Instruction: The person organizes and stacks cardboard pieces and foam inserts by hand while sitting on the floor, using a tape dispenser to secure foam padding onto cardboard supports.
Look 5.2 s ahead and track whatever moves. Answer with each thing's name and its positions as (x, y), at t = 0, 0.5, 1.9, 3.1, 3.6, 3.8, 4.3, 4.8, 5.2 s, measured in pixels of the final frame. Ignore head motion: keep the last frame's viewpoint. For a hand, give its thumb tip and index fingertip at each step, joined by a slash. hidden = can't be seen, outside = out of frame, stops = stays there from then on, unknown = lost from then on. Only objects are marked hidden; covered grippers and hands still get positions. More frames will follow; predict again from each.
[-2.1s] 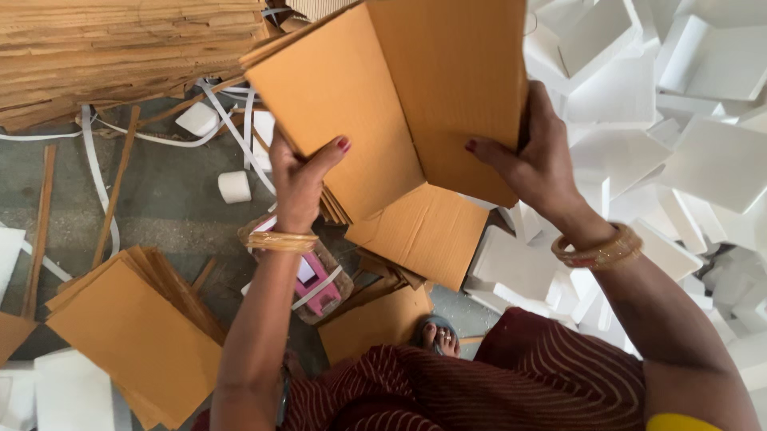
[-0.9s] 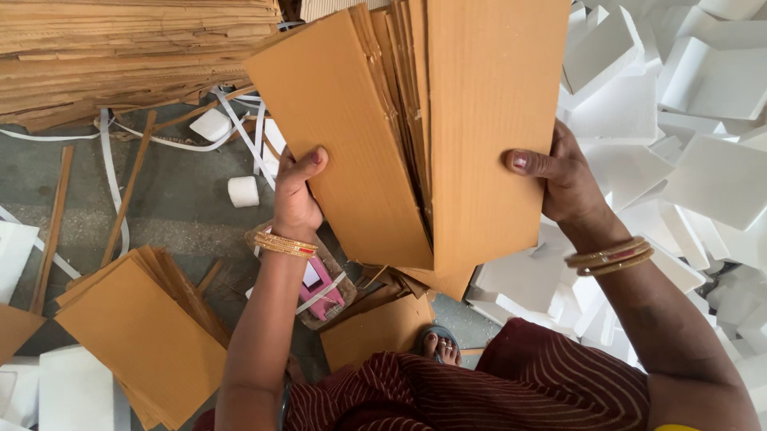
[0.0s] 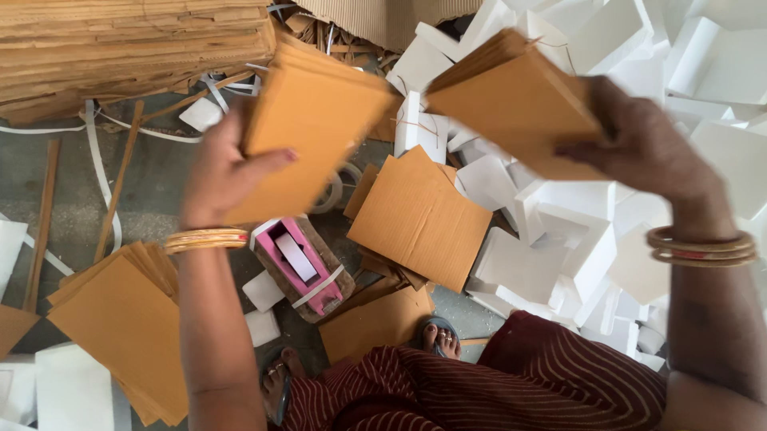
thick stack of long cardboard pieces: (401, 120) (422, 110) (117, 337) (127, 316) (240, 359) outside outside outside (414, 369)
left hand: (292, 155)/(271, 117) (321, 114)/(313, 86) (84, 369)/(44, 340) (97, 326)/(47, 292) unknown
right hand: (569, 151)/(569, 99) (508, 150)/(507, 98) (157, 352)/(155, 287) (169, 326)/(153, 242) (277, 300)/(284, 287) (339, 403)/(337, 385) outside outside (432, 380)/(410, 381)

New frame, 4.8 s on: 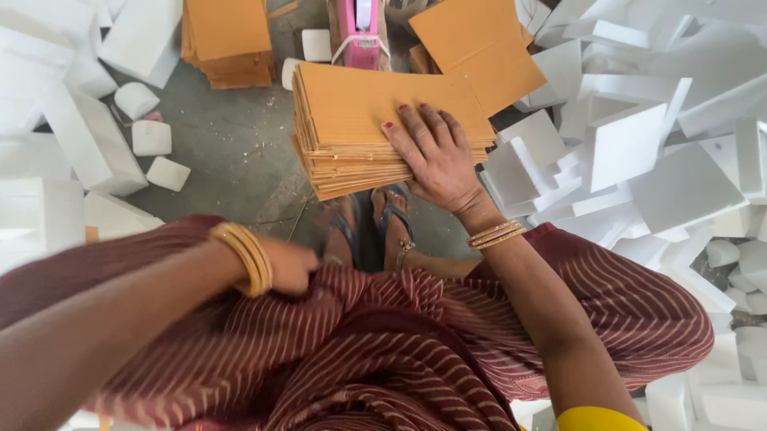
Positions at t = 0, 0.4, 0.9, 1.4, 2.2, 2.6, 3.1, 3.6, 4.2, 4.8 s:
thick stack of long cardboard pieces: (386, 126) (401, 135) (392, 133) (395, 134) (400, 143) (399, 145) (402, 140) (398, 131) (372, 109) (376, 137)
left hand: (297, 280)/(296, 276) (321, 111)/(295, 135) (346, 134)/(315, 109) (350, 124)/(319, 93) (368, 127)/(336, 104) (367, 125)/(333, 108) (369, 118)/(334, 105) (356, 111)/(346, 112) (322, 142)/(302, 75) (332, 167)/(311, 107)
right hand: (408, 168)/(390, 122) (406, 172)/(394, 130) (392, 176)/(381, 137) (453, 139)/(457, 141) (440, 138)/(445, 143) (441, 133)/(445, 144) (446, 136)/(443, 136) (448, 129)/(444, 135) (421, 153)/(439, 104) (411, 175)/(434, 127)

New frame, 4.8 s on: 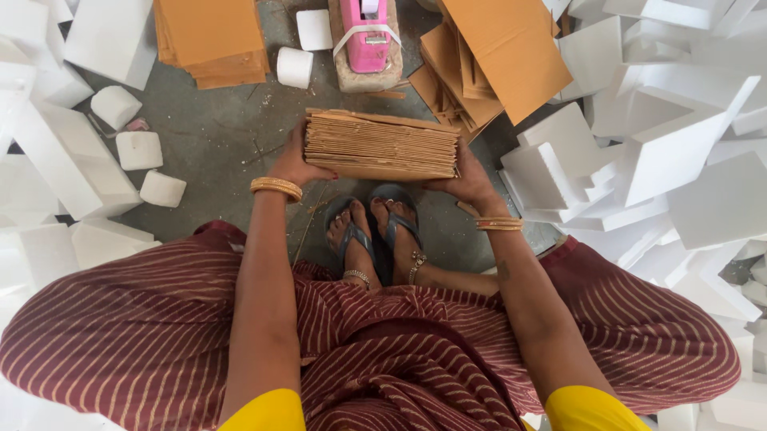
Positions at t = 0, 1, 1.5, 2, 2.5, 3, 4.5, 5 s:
left hand: (335, 180)/(305, 114) (334, 166)/(302, 111) (331, 129)/(305, 123) (335, 130)/(298, 120) (210, 188)/(199, 188) (256, 147)/(250, 149) (246, 159)/(241, 150) (204, 206)/(194, 193)
right hand: (424, 187)/(445, 132) (419, 176)/(443, 123) (428, 133)/(437, 127) (435, 150)/(461, 128) (691, 260)/(674, 247) (556, 176)/(560, 173) (578, 168)/(572, 172) (629, 135)/(640, 102)

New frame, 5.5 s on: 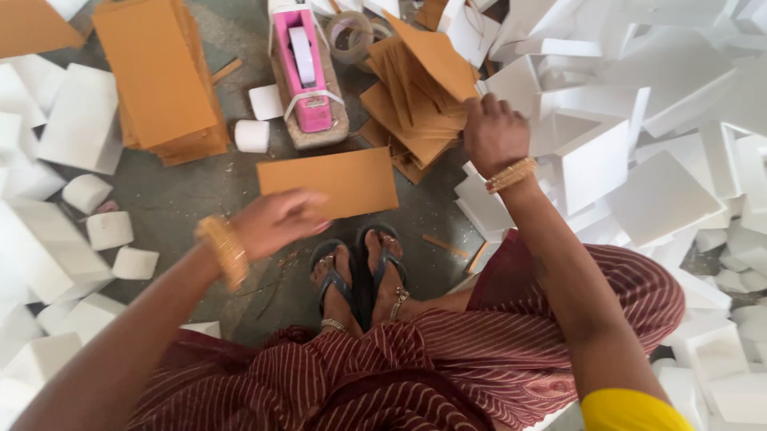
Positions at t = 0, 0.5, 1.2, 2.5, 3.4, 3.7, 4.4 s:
creased cardboard sheet: (434, 57) (335, 165) (360, 153) (364, 151) (355, 172) stops
left hand: (321, 222)/(323, 201) (244, 162)/(263, 151) (272, 151)/(295, 140) (307, 167)/(301, 158) (334, 182)/(329, 169) stops
right hand: (472, 122)/(472, 112) (425, 189)/(410, 180) (414, 164)/(409, 150) (417, 158)/(417, 147) (417, 123)/(429, 111) (433, 95)/(462, 76) (459, 95)/(470, 80)

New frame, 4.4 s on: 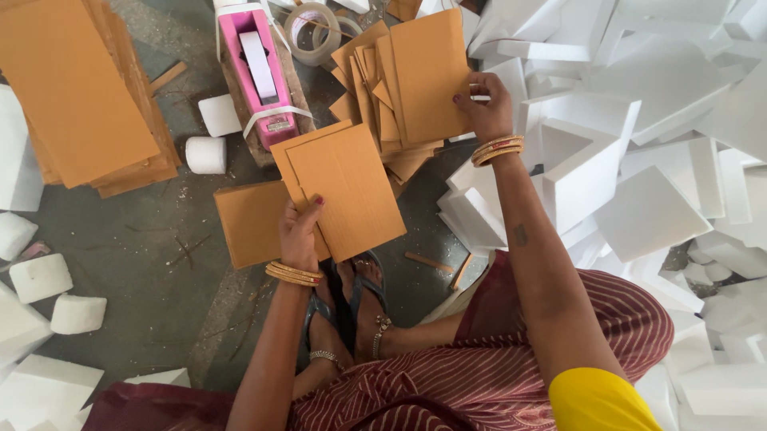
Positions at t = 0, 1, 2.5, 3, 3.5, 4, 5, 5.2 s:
creased cardboard sheet: (340, 189) (322, 178) (353, 198) (345, 194) (341, 178) (334, 182) (351, 187) (348, 193)
small cardboard rectangle: (430, 77) (338, 164) (367, 202) (359, 194) (350, 186) (338, 192) hidden hidden
small cardboard rectangle: hidden (408, 104) (431, 92) (426, 93) (401, 127) (403, 153) (378, 199) (373, 197)
left hand: (318, 202)/(314, 190) (315, 197)/(311, 178) (334, 206)/(338, 195) (323, 204)/(325, 190) (323, 189)/(323, 172) (319, 189)/(323, 172) (314, 188)/(329, 174) (321, 189)/(333, 177)
right hand: (456, 97)/(468, 79) (333, 228)/(331, 202) (445, 93)/(472, 76) (449, 103)/(455, 91) (446, 135)/(437, 116) (442, 154)/(433, 140) (417, 188)/(405, 183) (420, 186)/(402, 182)

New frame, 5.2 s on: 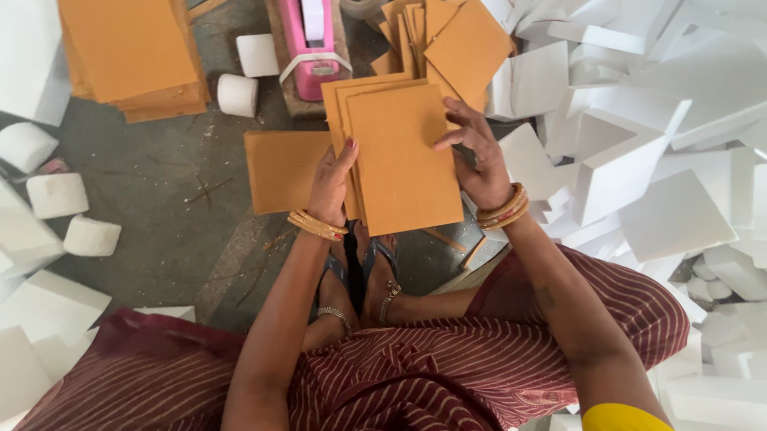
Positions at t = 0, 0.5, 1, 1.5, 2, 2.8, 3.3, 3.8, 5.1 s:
creased cardboard sheet: (378, 153) (365, 158) (368, 161) (368, 161) (366, 158) (363, 150) (357, 143) (344, 135) (214, 100)
small cardboard rectangle: (404, 159) (378, 166) (378, 169) (378, 169) (375, 165) (372, 159) (386, 205) (373, 203) (339, 146)
bunch of small cardboard pieces: (467, 50) (467, 50) (463, 19) (446, 39) (442, 35) (452, 39) (376, 125) (380, 128) (427, 112)
left hand: (351, 144)/(363, 134) (363, 165)/(355, 154) (365, 167)/(360, 158) (364, 166)/(358, 158) (363, 163)/(358, 154) (358, 154)/(355, 146) (349, 134)/(361, 122) (335, 130)/(345, 125) (191, 85)/(189, 78)
right hand: (454, 154)/(438, 145) (480, 77)/(498, 73) (429, 50)/(493, 33) (437, 85)/(473, 53) (433, 92)/(492, 32) (490, 79)/(487, 58) (438, 138)/(438, 105) (438, 143)/(442, 127) (482, 116)/(477, 97)

